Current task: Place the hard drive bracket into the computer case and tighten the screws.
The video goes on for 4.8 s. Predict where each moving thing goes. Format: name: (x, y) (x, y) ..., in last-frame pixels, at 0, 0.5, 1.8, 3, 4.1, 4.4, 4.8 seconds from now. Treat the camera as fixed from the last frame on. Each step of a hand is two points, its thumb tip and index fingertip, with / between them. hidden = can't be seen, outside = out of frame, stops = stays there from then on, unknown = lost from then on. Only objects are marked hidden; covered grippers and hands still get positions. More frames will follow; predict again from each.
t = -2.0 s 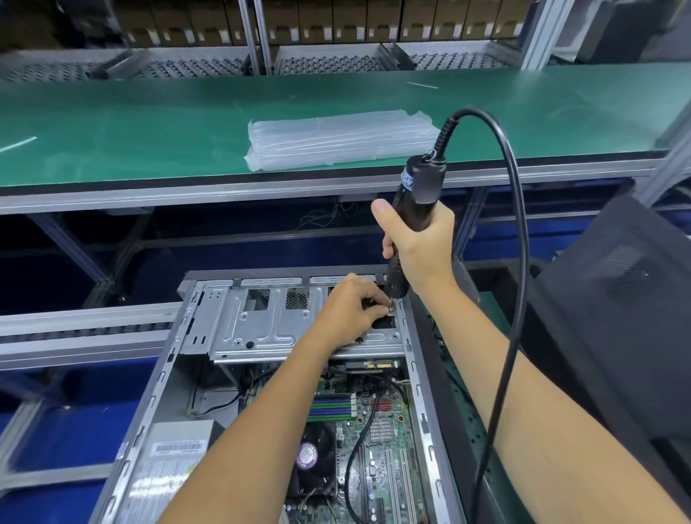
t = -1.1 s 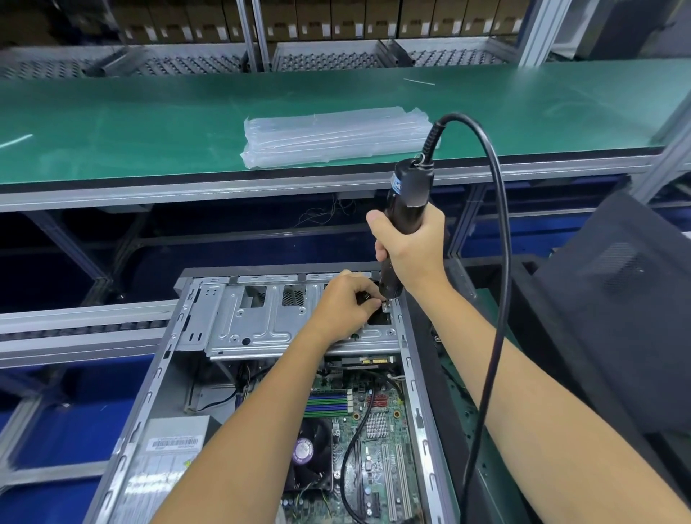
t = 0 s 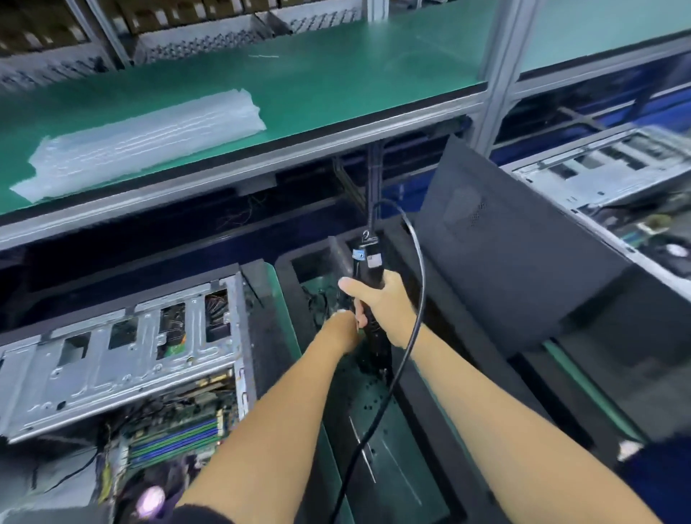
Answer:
black corded electric screwdriver: (373, 303) (386, 303) (56, 217) (63, 255) (54, 291) (37, 302) (51, 299)
left hand: (355, 331)/(351, 313) (365, 341)/(359, 336) (133, 330)/(134, 329) (140, 354)/(136, 363) (142, 373)/(118, 390) (134, 370)/(132, 371) (139, 375)/(117, 381)
right hand: (341, 279)/(360, 300) (358, 285)/(376, 302) outside outside/(29, 238) outside/(32, 298) outside/(16, 323) outside/(38, 314)

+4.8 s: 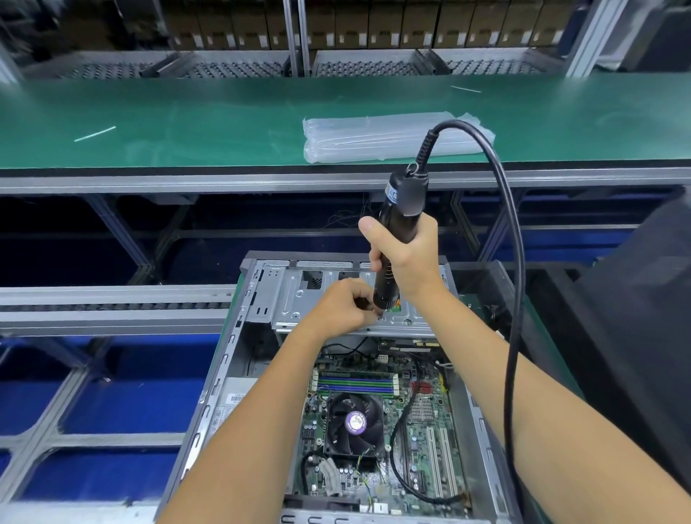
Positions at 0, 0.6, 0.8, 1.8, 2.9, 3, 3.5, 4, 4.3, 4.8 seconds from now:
black corded electric screwdriver: (397, 234) (414, 226) (453, 218) (592, 367) (620, 294) (627, 265) (458, 185) (420, 193) (428, 204) (427, 211)
left hand: (374, 316)/(379, 313) (388, 318)/(380, 315) (404, 304)/(406, 307) (515, 402)/(515, 399) (546, 337)/(548, 345) (535, 304)/(537, 312) (391, 274)/(398, 275) (372, 289)/(371, 289) (390, 296)/(386, 297) (403, 300)/(386, 301)
right hand: (363, 220)/(378, 242) (381, 203)/(391, 230) (420, 190)/(427, 217) (559, 335)/(566, 345) (590, 262)/(604, 281) (604, 226)/(619, 253) (428, 145)/(439, 167) (389, 155)/(400, 178) (394, 168)/(405, 189) (394, 178)/(403, 200)

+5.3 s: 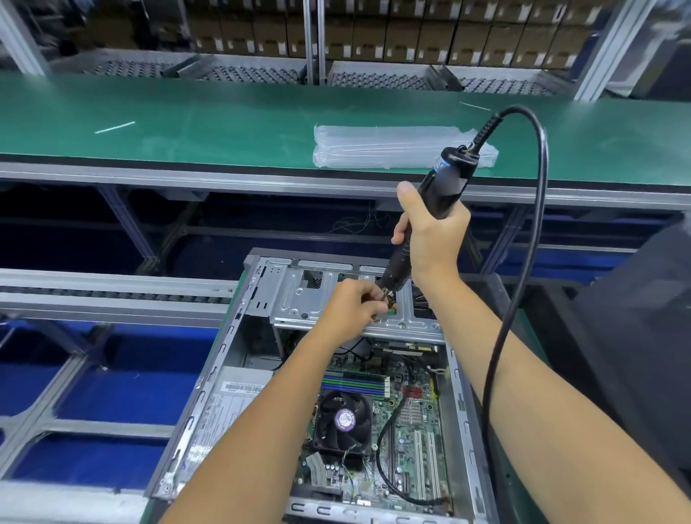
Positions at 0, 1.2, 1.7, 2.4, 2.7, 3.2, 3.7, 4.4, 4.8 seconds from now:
black corded electric screwdriver: (428, 219) (418, 216) (408, 217) (401, 233) (403, 235) (393, 238) (400, 241) (586, 343) (580, 392)
left hand: (382, 305)/(381, 307) (383, 306)/(378, 300) (381, 312)/(383, 297) (357, 292)/(373, 285) (357, 293)/(374, 287) (356, 296)/(372, 290) (363, 296)/(375, 296) (534, 347)/(526, 357) (517, 408)/(513, 407)
right hand: (402, 185)/(403, 204) (390, 183)/(391, 203) (377, 187)/(385, 206) (373, 207)/(380, 226) (373, 210)/(381, 231) (363, 225)/(372, 245) (370, 219)/(381, 244) (557, 310)/(558, 316) (549, 356)/(555, 375)

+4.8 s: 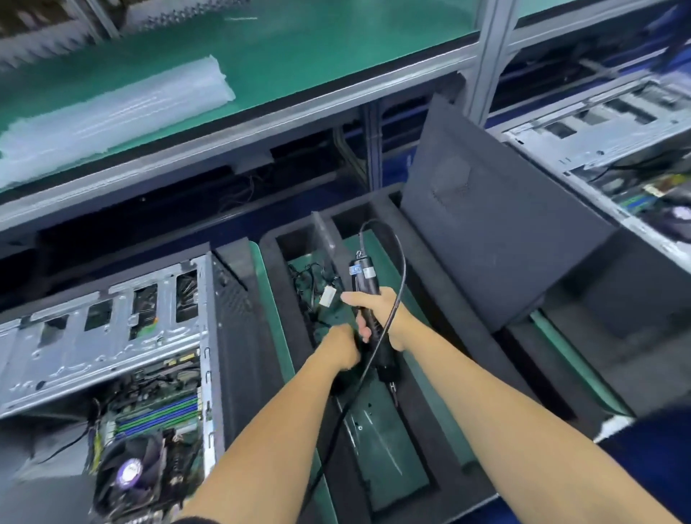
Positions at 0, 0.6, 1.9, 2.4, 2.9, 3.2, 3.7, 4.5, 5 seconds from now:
black corded electric screwdriver: (374, 319) (376, 317) (24, 202) (64, 209) (56, 220) (73, 217) (45, 249) (64, 255) (39, 259)
left hand: (351, 347)/(351, 346) (372, 354)/(371, 357) (157, 307)/(150, 320) (167, 307)/(172, 311) (173, 314)/(172, 318) (164, 316)/(157, 314) (166, 307)/(167, 315) (184, 324)/(171, 327) (187, 326)/(178, 327)
right hand: (336, 297)/(349, 312) (342, 299)/(350, 306) outside/(7, 178) (18, 169)/(55, 183) (9, 180)/(47, 195) (26, 170)/(61, 187) (6, 225)/(46, 244) (38, 241)/(64, 258) (3, 245)/(46, 261)

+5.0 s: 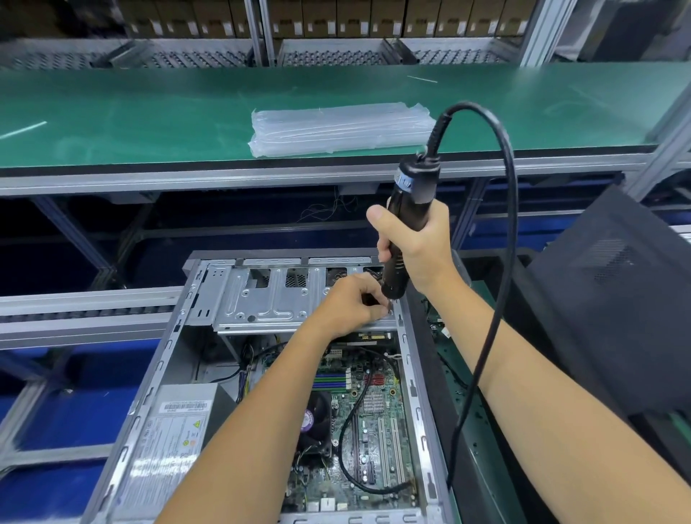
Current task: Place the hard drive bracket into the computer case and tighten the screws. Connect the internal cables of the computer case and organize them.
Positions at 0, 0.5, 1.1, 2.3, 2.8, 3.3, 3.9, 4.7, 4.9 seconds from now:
black corded electric screwdriver: (407, 224) (527, 261) (492, 375) (440, 401) (441, 393) (441, 405) stops
black data cable with white tag: (441, 328) (441, 328) (441, 328) (441, 328) (441, 328) (437, 306) (484, 285) (491, 287) (465, 267)
left hand: (387, 309)/(388, 308) (452, 268)/(456, 281) (501, 283)/(479, 288) (436, 325)/(425, 317) (449, 337)/(439, 327) (465, 326)/(452, 316) (506, 245)/(515, 247) (524, 224)/(543, 230) (485, 195)/(508, 193)
right hand: (370, 205)/(387, 226) (481, 218)/(494, 239) (454, 330)/(454, 344) (429, 358)/(436, 360) (432, 359)/(436, 356) (495, 371)/(504, 377) (499, 321)/(506, 291) (494, 312)/(489, 343) (521, 284)/(518, 312)

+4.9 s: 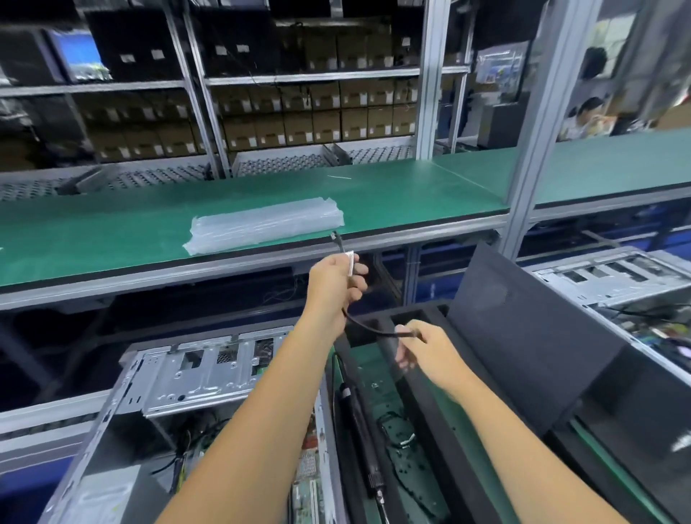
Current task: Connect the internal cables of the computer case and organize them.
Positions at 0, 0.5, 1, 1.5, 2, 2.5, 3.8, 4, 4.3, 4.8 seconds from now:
black data cable with white tag: (354, 320) (228, 410) (264, 452) (278, 452) (286, 462) (288, 467) (288, 481) (290, 481) (291, 473) (311, 460)
left hand: (346, 264)/(360, 260) (227, 348)/(239, 344) (264, 410)/(274, 402) (285, 418)/(289, 418) (284, 402)/(292, 411) (287, 406)/(295, 413) (253, 435)/(249, 433) (249, 445)/(250, 439) (233, 435)/(248, 428) (300, 447)/(311, 444)
right hand: (398, 327)/(398, 350) (254, 365)/(246, 359) (272, 410)/(268, 398) (304, 351)/(301, 359) (305, 356)/(307, 366) (303, 356)/(304, 367) (299, 361)/(300, 372) stops

